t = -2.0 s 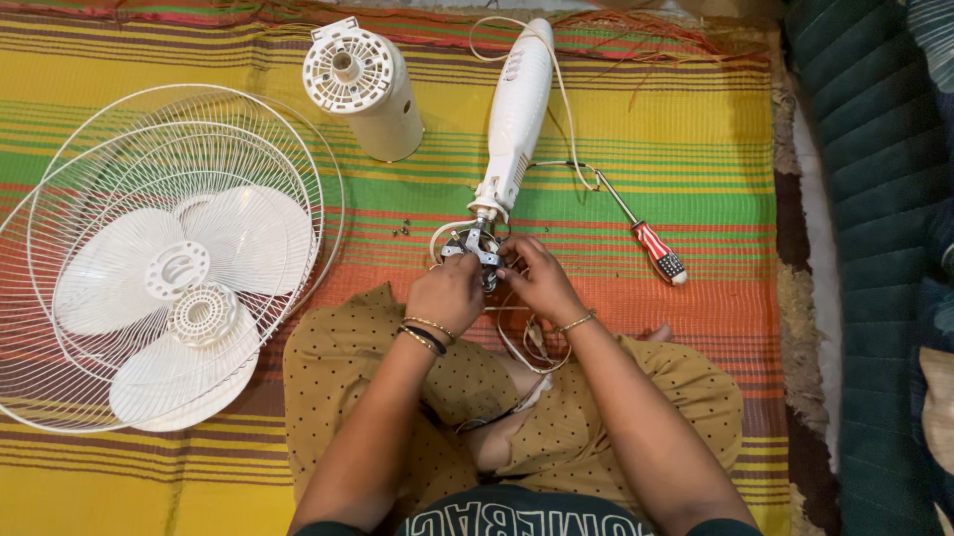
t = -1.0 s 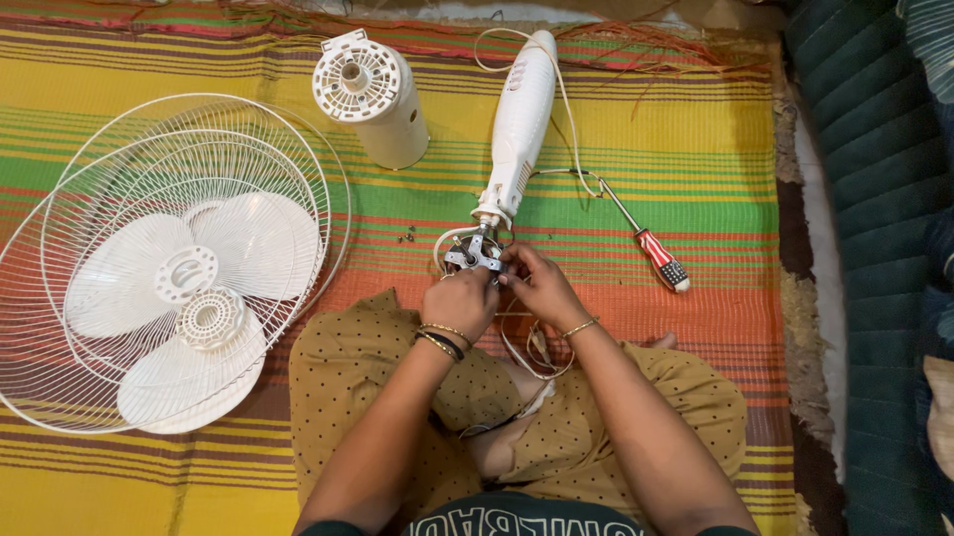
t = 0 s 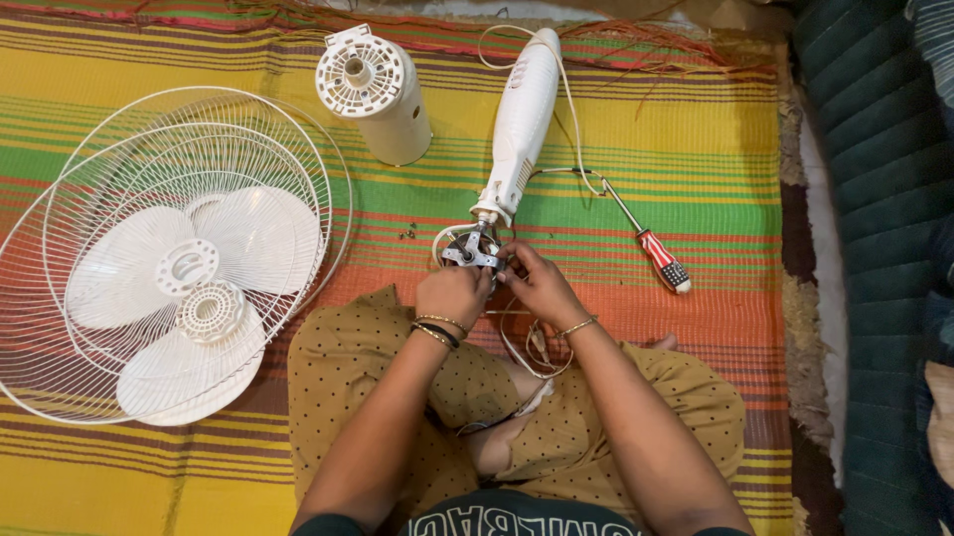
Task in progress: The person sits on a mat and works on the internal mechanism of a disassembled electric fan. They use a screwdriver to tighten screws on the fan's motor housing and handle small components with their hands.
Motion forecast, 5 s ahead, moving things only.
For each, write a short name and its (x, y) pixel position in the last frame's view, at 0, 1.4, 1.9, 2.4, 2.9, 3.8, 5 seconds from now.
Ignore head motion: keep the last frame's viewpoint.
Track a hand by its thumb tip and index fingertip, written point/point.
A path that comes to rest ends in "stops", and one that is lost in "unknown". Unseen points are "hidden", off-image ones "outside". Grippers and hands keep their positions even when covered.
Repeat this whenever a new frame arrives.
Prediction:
left hand: (489, 270)/(473, 288) (486, 269)/(472, 278) (468, 260)/(456, 268) (469, 263)/(461, 269) (472, 261)/(465, 270) (480, 274)/(467, 277) (474, 285)/(466, 277)
right hand: (499, 278)/(503, 257) (497, 275)/(500, 256) (484, 295)/(498, 278) (481, 301)/(488, 280) (484, 289)/(489, 282) (496, 293)/(485, 278) (495, 297)/(489, 280)

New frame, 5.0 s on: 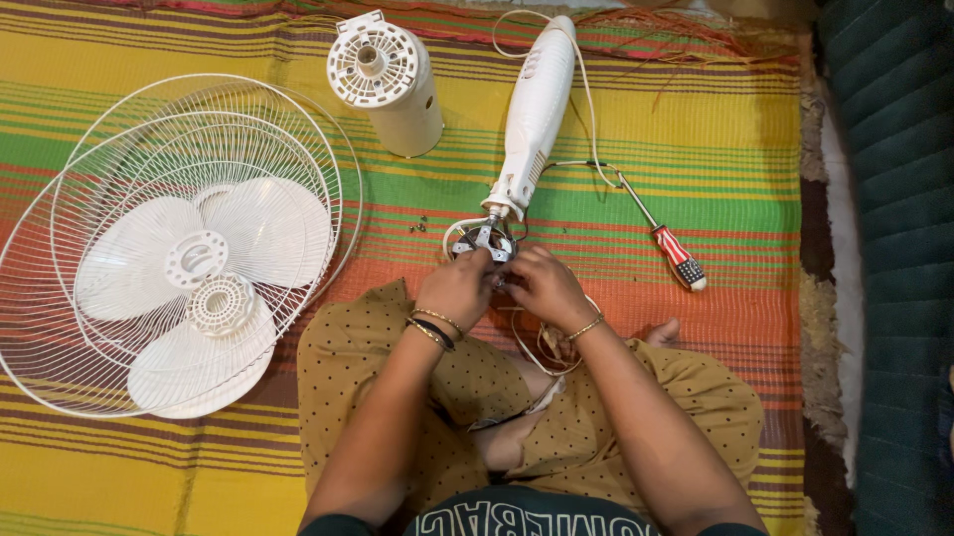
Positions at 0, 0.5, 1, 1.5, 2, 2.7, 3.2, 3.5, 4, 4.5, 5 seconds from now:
screwdriver with stars-and-stripes handle: (668, 240) (668, 240) (668, 240) (668, 240) (668, 240) (668, 240) (668, 240) (668, 240) (660, 242) (660, 226) (609, 221)
left hand: (490, 277)/(482, 269) (497, 258)/(482, 278) (494, 277)/(484, 268) (497, 268)/(477, 276) (489, 265)/(489, 259) (416, 232)/(402, 234) (414, 212)/(400, 196) (490, 284)/(486, 215) (518, 298)/(505, 227) (520, 301)/(517, 218) (520, 299)/(515, 214)
right hand: (511, 290)/(505, 273) (511, 291)/(508, 273) (511, 290)/(508, 276) (510, 290)/(509, 276) (511, 290)/(509, 279) (509, 297)/(510, 286) (508, 298)/(507, 286) (579, 259)/(571, 242) (657, 247)/(686, 248) (720, 204)/(746, 192) (638, 204)/(667, 186)

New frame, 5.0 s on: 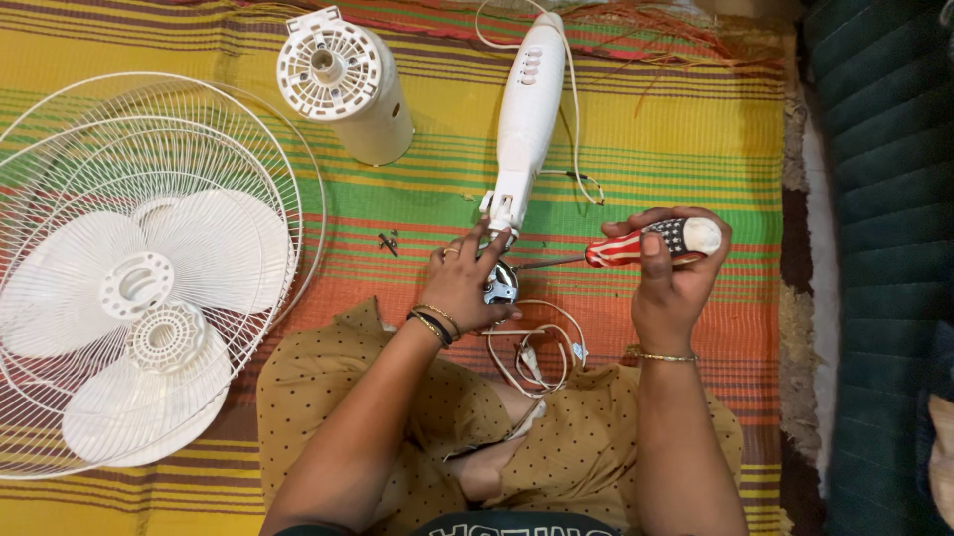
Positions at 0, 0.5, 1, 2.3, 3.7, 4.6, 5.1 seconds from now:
screwdriver with stars-and-stripes handle: (617, 252) (603, 251) (564, 250) (549, 248) (530, 271) (540, 251) (539, 262)
left hand: (513, 319)/(507, 228) (512, 320)/(507, 230) (507, 313)/(516, 257) stops
right hand: (651, 235)/(681, 214) (610, 249)/(652, 208) (569, 272)/(603, 209) (555, 248)/(595, 206) (543, 301)/(511, 296) (552, 259)/(535, 238) (540, 262)/(510, 218)

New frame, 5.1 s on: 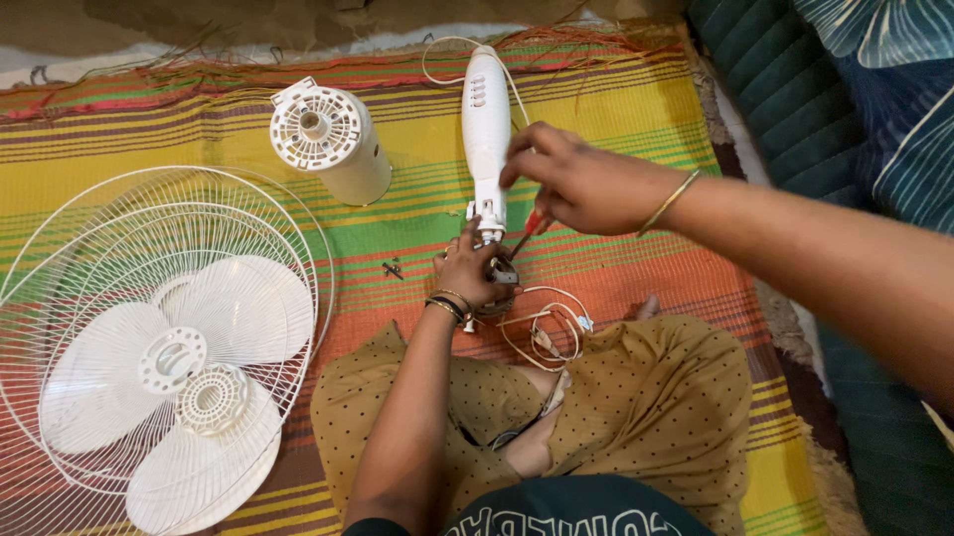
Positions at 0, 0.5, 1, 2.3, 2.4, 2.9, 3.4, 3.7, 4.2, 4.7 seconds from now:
screwdriver with stars-and-stripes handle: (535, 220) (535, 217) (556, 221) (556, 226) (554, 219) (486, 246) (411, 287) stops
left hand: (515, 300)/(506, 255) (513, 301)/(506, 259) (512, 309)/(506, 263) (516, 308)/(508, 264) (516, 309)/(509, 264) (518, 307)/(507, 260) (514, 308)/(504, 238) (518, 308)/(499, 227) stops
right hand: (538, 212)/(506, 185) (528, 195)/(545, 154) (578, 206)/(578, 163) (588, 218)/(588, 185) (565, 230)/(587, 175) (558, 225)/(556, 205) (505, 252)/(498, 234) (517, 268)/(530, 260) (515, 269)/(514, 263) (509, 263)/(525, 261)

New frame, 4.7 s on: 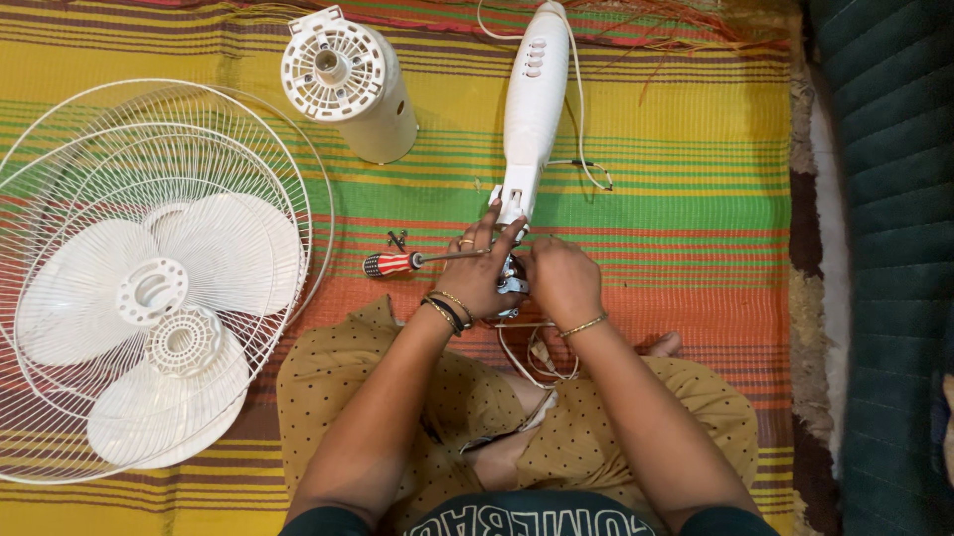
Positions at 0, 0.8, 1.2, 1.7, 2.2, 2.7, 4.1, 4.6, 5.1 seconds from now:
screwdriver with stars-and-stripes handle: (411, 261) (411, 261) (411, 261) (411, 261) (411, 261) (411, 261) (411, 261) (409, 267) (391, 231)
left hand: (516, 297)/(520, 215) (516, 301)/(520, 218) (516, 303)/(520, 219) (515, 301)/(521, 218) (520, 299)/(522, 219) (518, 301)/(522, 218) (520, 307)/(517, 220) (530, 294)/(539, 250) (524, 301)/(527, 249)
right hand: (523, 257)/(541, 258) (526, 260)/(536, 258) (529, 262)/(530, 249) (530, 266)/(532, 259) (529, 261)/(538, 258) (531, 267)/(539, 251) (534, 272)/(529, 259) (398, 276)/(399, 265) (416, 258)/(412, 202)

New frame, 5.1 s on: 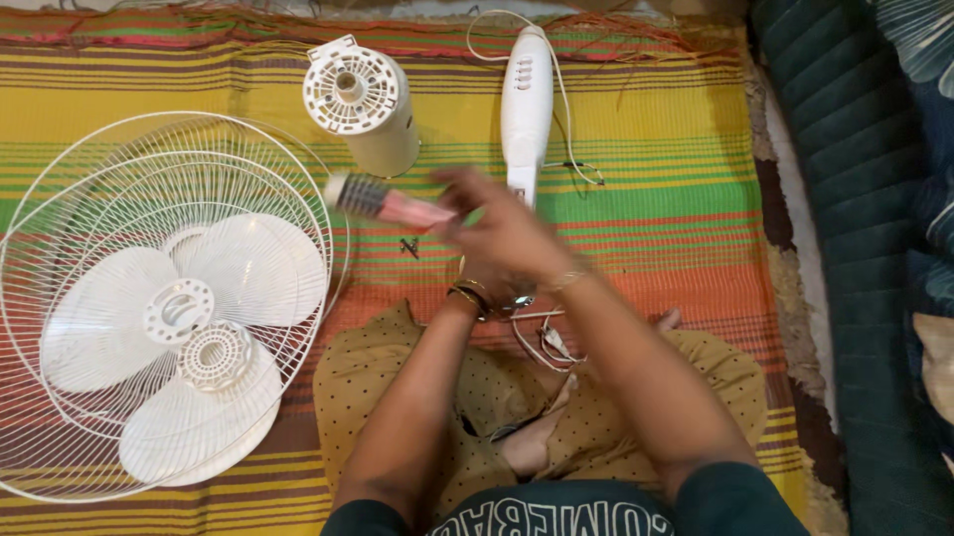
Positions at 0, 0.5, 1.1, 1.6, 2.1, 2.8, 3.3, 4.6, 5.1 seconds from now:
screwdriver with stars-and-stripes handle: (425, 214) (626, 199) (614, 199) (611, 204) (611, 201) (595, 200) (600, 202) (576, 223) (587, 215)
right hand: (449, 238)/(442, 188) (613, 211)/(631, 178) (602, 212)/(617, 178) (598, 220)/(612, 184) (598, 217)/(613, 181) (584, 202)/(613, 160) (617, 179)/(653, 148) (595, 219)/(563, 217) (606, 203)/(609, 184)

